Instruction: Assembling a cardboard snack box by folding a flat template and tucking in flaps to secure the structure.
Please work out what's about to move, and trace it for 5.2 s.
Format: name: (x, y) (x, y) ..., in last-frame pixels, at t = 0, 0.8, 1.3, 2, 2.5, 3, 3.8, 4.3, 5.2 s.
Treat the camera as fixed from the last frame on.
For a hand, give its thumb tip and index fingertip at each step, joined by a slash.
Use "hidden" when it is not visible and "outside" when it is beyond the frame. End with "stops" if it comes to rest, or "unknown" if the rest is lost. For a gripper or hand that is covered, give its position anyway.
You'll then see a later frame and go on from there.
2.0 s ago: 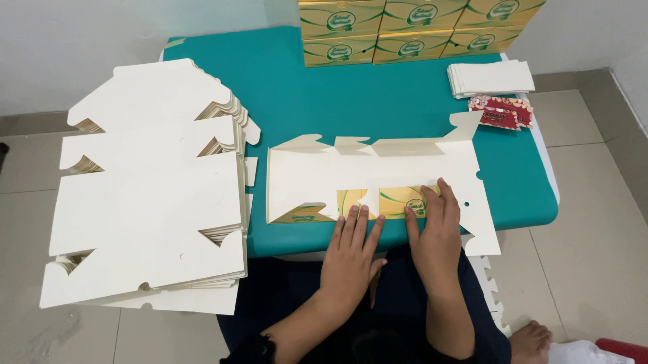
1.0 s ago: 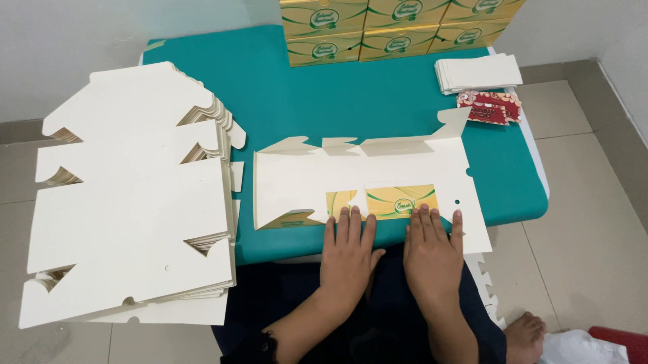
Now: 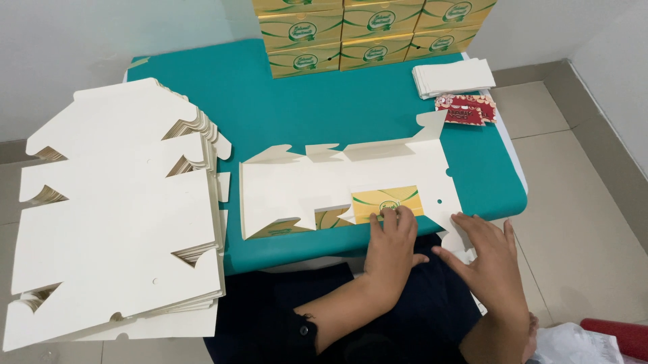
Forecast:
yellow cardboard snack box: (349, 186) (347, 186) (345, 184) (334, 151) (333, 149) (326, 147) (324, 150) (326, 142) (333, 138)
left hand: (423, 257)/(399, 212) (436, 254)/(425, 201) (376, 214)/(386, 178) (371, 177)/(378, 162) (370, 180)/(374, 165) (370, 176)/(371, 165) (310, 196)/(294, 174) (339, 179)/(340, 179) (348, 173)/(356, 166)
right hand: (431, 254)/(454, 221) (442, 206)/(460, 196) (459, 216)/(462, 212) (405, 170)/(403, 163) (418, 166)/(416, 161) (403, 168)/(389, 157) (395, 174)/(384, 160) stops

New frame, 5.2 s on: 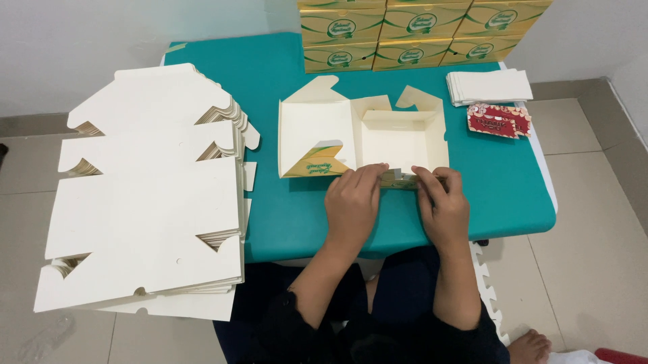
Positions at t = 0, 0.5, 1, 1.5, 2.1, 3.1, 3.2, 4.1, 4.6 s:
yellow cardboard snack box: (364, 139) (368, 136) (374, 133) (372, 138) (388, 133) (379, 129) (379, 128) (387, 132) (393, 134)
left hand: (378, 175)/(387, 169) (382, 176)/(391, 170) (393, 178)/(399, 175) (380, 187)/(377, 183) (361, 173)/(341, 145) (353, 190)/(361, 181) (355, 190)/(363, 182) (349, 186)/(350, 183) (352, 180)/(353, 172)
right hand: (423, 181)/(414, 168) (424, 182)/(414, 170) (422, 181)/(415, 168) (460, 176)/(474, 149) (449, 205)/(421, 194) (393, 172)/(379, 166) (391, 174)/(376, 167) (374, 186)/(373, 170) (374, 185)/(373, 171)

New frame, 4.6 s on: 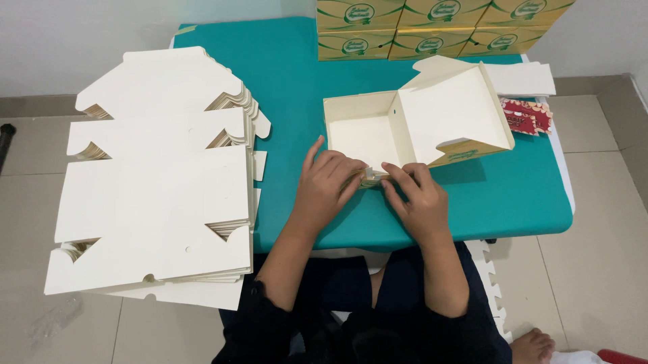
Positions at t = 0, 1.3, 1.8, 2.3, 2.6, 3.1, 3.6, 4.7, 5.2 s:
yellow cardboard snack box: (407, 126) (402, 124) (389, 147) (372, 143) (370, 140) (370, 141) (370, 140) (370, 135) (356, 135)
folded white paper napkin: (518, 79) (518, 79) (518, 79) (518, 79) (518, 79) (509, 77) (491, 78) (352, 171) (368, 167)
red thank-you card: (524, 118) (524, 118) (524, 118) (524, 118) (524, 118) (524, 118) (524, 118) (524, 118) (513, 112)
left hand: (362, 173)/(365, 165) (365, 182)/(360, 156) (336, 159)/(326, 121) (331, 156)/(328, 133) (327, 156)/(327, 136) (328, 156)/(327, 136) (327, 164)/(324, 142) (327, 161)/(326, 137) (319, 161)/(316, 141)
right hand: (384, 179)/(385, 164) (394, 183)/(390, 179) (426, 180)/(437, 161) (423, 164)/(416, 154) (491, 93)/(492, 87) (488, 86)/(496, 79) (483, 70)/(496, 81) (351, 192)/(356, 178) (499, 129)/(503, 111)

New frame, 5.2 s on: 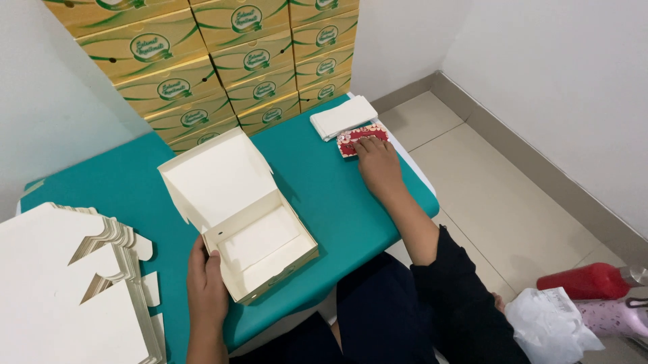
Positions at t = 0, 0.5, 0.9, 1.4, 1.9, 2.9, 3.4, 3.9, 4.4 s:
yellow cardboard snack box: (241, 215) (247, 216) (253, 212) (249, 212) (264, 231) (271, 240) (269, 242) (268, 237) (262, 234)
red thank-you card: (361, 142) (307, 184) (255, 262) (250, 272) (250, 272) (250, 272) (250, 272) (250, 272) hidden
left hand: (213, 256)/(206, 236) (216, 253)/(209, 231) (219, 251)/(211, 224) (200, 242)/(204, 221) (222, 252)/(196, 220) (224, 252)/(205, 222) (228, 255)/(203, 224) (204, 267)/(211, 235) (224, 280)/(225, 279)
right hand: (361, 157)/(358, 142) (325, 185)/(321, 177) (277, 257)/(279, 253) (309, 124)/(302, 138) (310, 205)/(296, 168) (314, 221)/(296, 182) (310, 224)/(293, 191) (316, 228)/(300, 194) (320, 233)/(313, 226)

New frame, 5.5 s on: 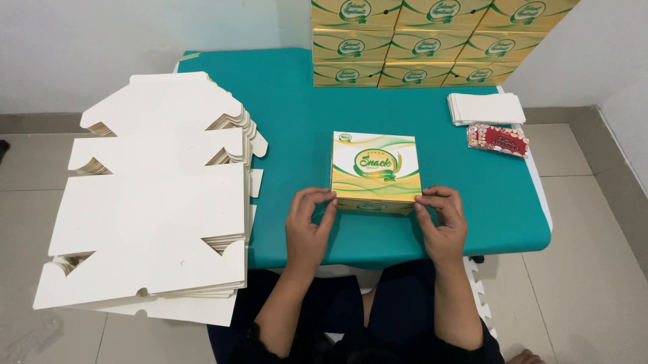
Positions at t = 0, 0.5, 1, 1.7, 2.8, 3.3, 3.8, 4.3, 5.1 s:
yellow cardboard snack box: (376, 172) (377, 148) outside outside hidden hidden hidden hidden hidden
flat cardboard box template: (152, 190) (152, 190) (152, 190) (152, 190) (168, 175) (156, 177) (259, 168) (368, 177) (369, 166)
left hand: (333, 202)/(335, 196) (347, 200)/(328, 172) outside outside (139, 284)/(140, 243) (107, 273)/(115, 264) (211, 242)/(221, 218) (357, 254)/(344, 229) (385, 265)/(371, 209)
right hand: (418, 202)/(417, 198) (422, 194)/(434, 172) outside outside (218, 261)/(215, 245) (203, 245)/(192, 241) (324, 245)/(303, 229) (427, 261)/(422, 247) (404, 215)/(401, 199)

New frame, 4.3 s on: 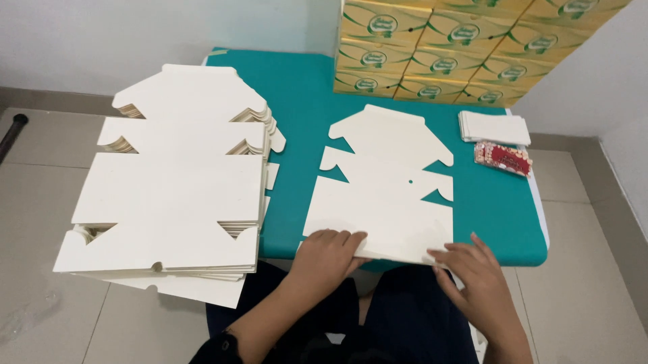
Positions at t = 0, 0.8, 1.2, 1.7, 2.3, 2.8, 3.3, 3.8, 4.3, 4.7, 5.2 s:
left hand: (369, 257)/(358, 233) (393, 271)/(384, 216) (378, 272)/(366, 220) (373, 273)/(367, 221) (372, 275)/(367, 222) (372, 266)/(368, 221) (372, 285)/(365, 238) (398, 274)/(388, 225) (389, 270)/(378, 217) (379, 273)/(377, 221) (369, 262)/(375, 225)
right hand: (435, 271)/(430, 256) (414, 224)/(413, 209) (379, 255)/(405, 225) (415, 251)/(422, 225) (377, 241)/(389, 211) (371, 253)/(382, 219) (393, 266)/(399, 235) (417, 182)/(403, 167) (389, 221)/(403, 197) (374, 243)/(380, 213) (374, 251)/(389, 220)

